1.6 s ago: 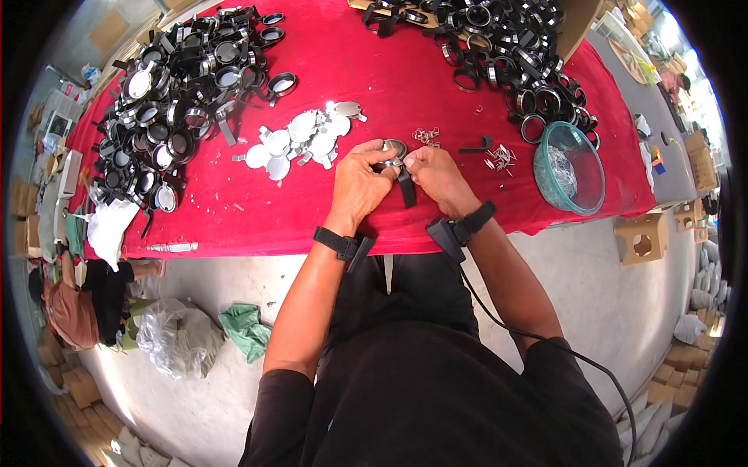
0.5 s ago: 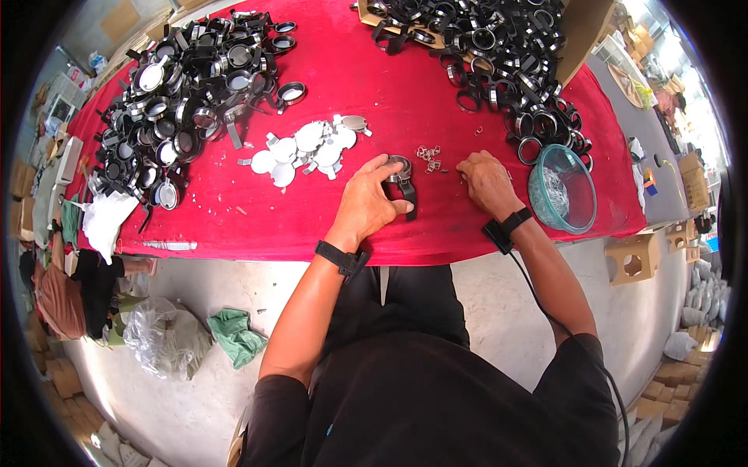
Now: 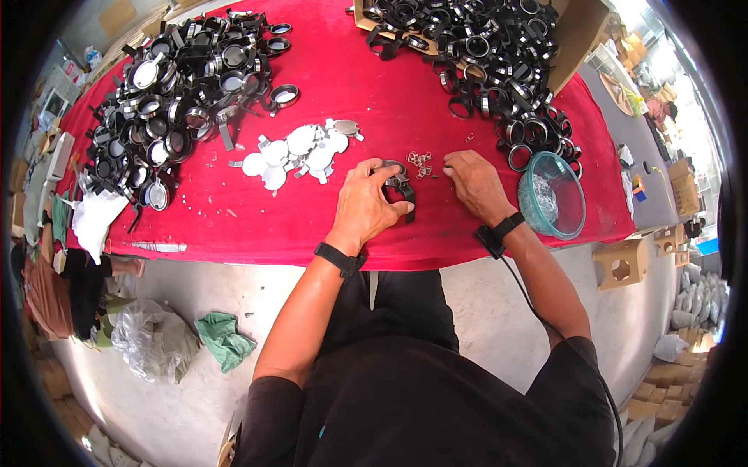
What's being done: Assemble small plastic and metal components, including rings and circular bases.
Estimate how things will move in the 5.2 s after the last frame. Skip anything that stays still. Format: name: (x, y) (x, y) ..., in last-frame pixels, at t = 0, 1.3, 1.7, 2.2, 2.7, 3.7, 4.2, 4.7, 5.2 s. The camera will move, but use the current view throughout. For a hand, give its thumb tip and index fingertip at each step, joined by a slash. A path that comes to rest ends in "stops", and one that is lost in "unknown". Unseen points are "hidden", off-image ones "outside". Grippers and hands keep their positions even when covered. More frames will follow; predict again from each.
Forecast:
black handled ring with metal lid: (396, 177) (394, 176) (391, 174) (390, 170) (391, 171) (382, 173) stops
black L-shaped plastic tool: hidden (419, 179) (409, 179) (408, 178) (407, 179) (457, 198) (457, 198) (457, 198) (440, 191)
left hand: (408, 208)/(395, 168) (411, 204)/(397, 165) (402, 191)/(401, 168) (402, 187)/(400, 167) (399, 188)/(400, 168) (379, 183)/(384, 162) (381, 183)/(384, 163) (383, 184)/(384, 164) (384, 195)/(382, 164)
right hand: (450, 170)/(449, 164) (421, 182)/(423, 179) (404, 189)/(419, 182) (403, 187)/(417, 186) (399, 186)/(414, 183) (388, 177)/(386, 186) (393, 179)/(389, 182) (395, 185)/(395, 178) (430, 187)/(431, 169)

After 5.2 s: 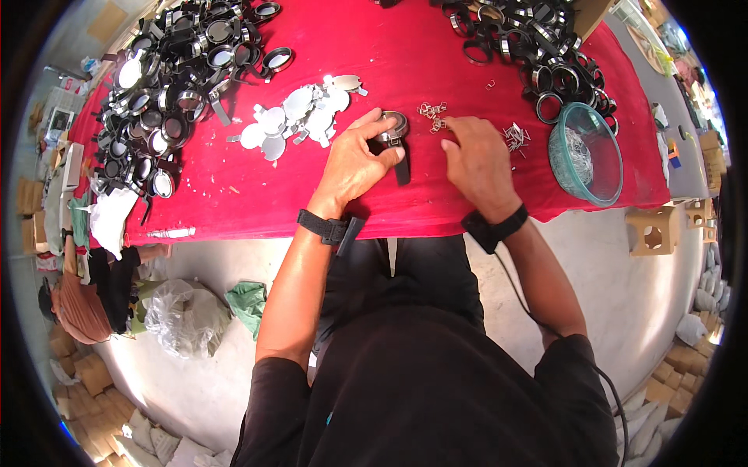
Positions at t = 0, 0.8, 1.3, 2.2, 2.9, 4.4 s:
black handled ring with metal lid: (393, 130) (400, 129) (395, 127) (346, 145) (135, 52) hidden
black L-shaped plastic tool: (460, 147) (422, 136) (417, 141) (448, 139) (447, 134) (488, 177)
left hand: (396, 153)/(391, 119) (414, 165)/(401, 121) (403, 152)/(402, 126) (308, 203)/(353, 118) (143, 44)/(115, 60) (456, 71)/(462, 56)
right hand: (447, 143)/(448, 122) (417, 143)/(418, 124) (404, 147)/(413, 137) (455, 143)/(452, 133) (458, 139)/(453, 127) (484, 154)/(487, 149)

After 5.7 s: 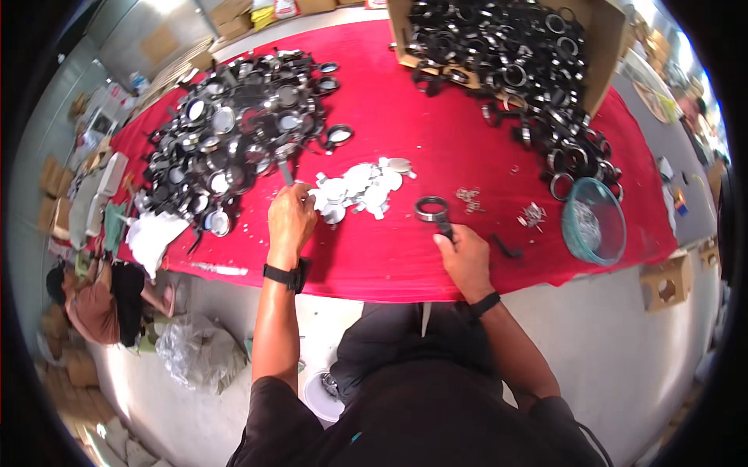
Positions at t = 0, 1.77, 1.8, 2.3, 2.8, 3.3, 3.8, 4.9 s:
round metal lid with tab: (318, 198) (448, 205) (452, 205) (427, 216) (438, 205) stops
left hand: (310, 197)/(307, 189) (447, 244)/(440, 233) (447, 247)/(439, 235) (422, 223)/(420, 205) (434, 220)/(420, 194) (443, 219)/(432, 197) (442, 224)/(435, 203) (442, 223)/(438, 204)
right hand: (438, 238)/(446, 234) (457, 216)/(447, 213) (459, 219)/(451, 216) (441, 239)/(440, 224) (454, 207)/(457, 198) (453, 213)/(454, 208) (454, 218)/(453, 214) (452, 218)/(453, 219)

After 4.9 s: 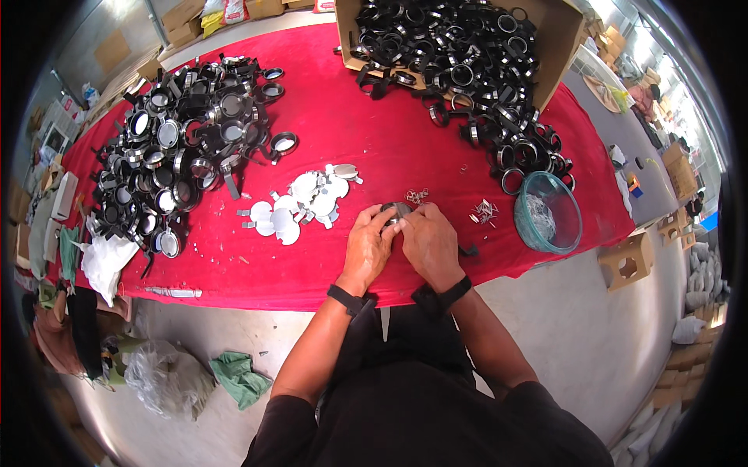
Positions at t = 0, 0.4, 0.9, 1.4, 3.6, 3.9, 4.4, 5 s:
black handled ring with steel band: (395, 215) (394, 221) (376, 225) (379, 223) (385, 218) stops
round metal lid with tab: (396, 210) (391, 213) (376, 214) (379, 215) (384, 208) stops
left hand: (397, 226)/(392, 208) (387, 232)/(386, 213) (378, 255)/(373, 219) (380, 256)/(374, 220) (377, 225)/(379, 212) (379, 227)/(378, 214) (376, 227)/(377, 213) (370, 226)/(375, 212)
right hand: (407, 222)/(409, 222) (407, 213)/(397, 222) (381, 216)/(379, 228) (436, 185)/(435, 180) (398, 227)/(394, 218) (399, 229)/(394, 219) (485, 226)/(487, 217) (499, 223)/(500, 218)

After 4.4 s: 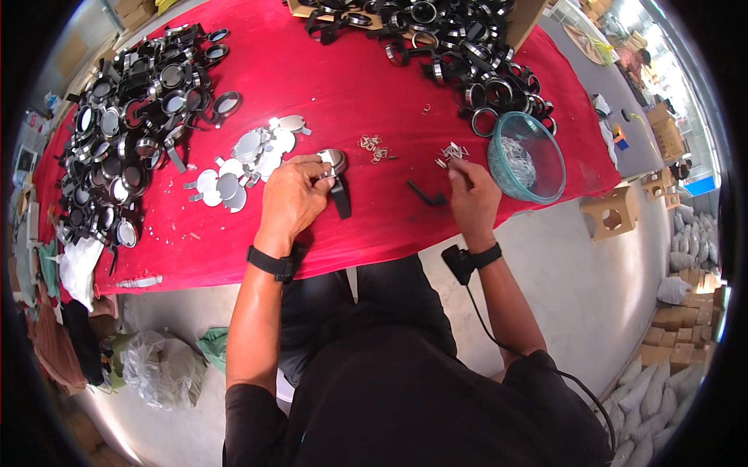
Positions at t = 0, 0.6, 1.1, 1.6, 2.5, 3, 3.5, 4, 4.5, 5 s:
right hand: (454, 172)/(456, 162) (471, 168)/(472, 163) (468, 166)/(474, 165) (470, 164)/(473, 161) (341, 168)/(337, 176) (338, 169)/(335, 177) (343, 174)/(338, 170) (338, 173)/(336, 163) (337, 172)/(337, 165) (340, 171)/(339, 169)

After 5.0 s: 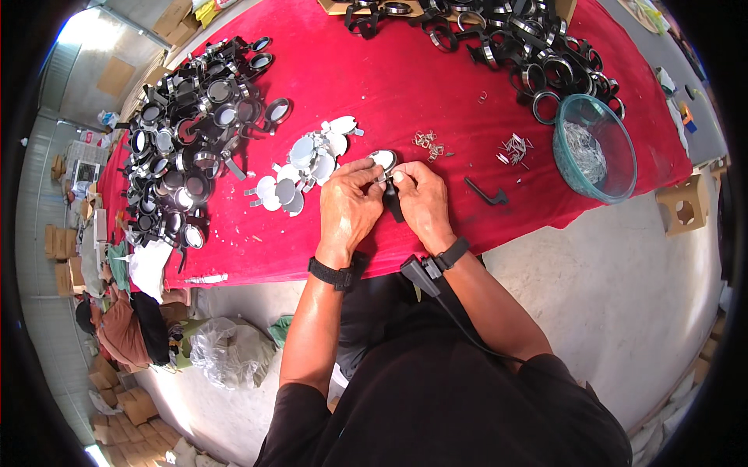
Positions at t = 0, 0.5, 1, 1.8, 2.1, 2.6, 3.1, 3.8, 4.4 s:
left hand: (377, 184)/(378, 166) (378, 184)/(378, 166) (378, 183)/(378, 166) (378, 184)/(376, 166) (378, 184)/(376, 166) (376, 184)/(375, 167) (375, 185)/(375, 168) (379, 185)/(378, 168) (394, 183)/(398, 169)
right hand: (396, 171)/(395, 169) (396, 174)/(396, 175) (397, 173)/(396, 174) (398, 175)/(394, 174) (398, 177)/(394, 175) (396, 177)/(391, 175) (394, 180)/(391, 175) (400, 178)/(400, 176) (419, 170)/(414, 170)

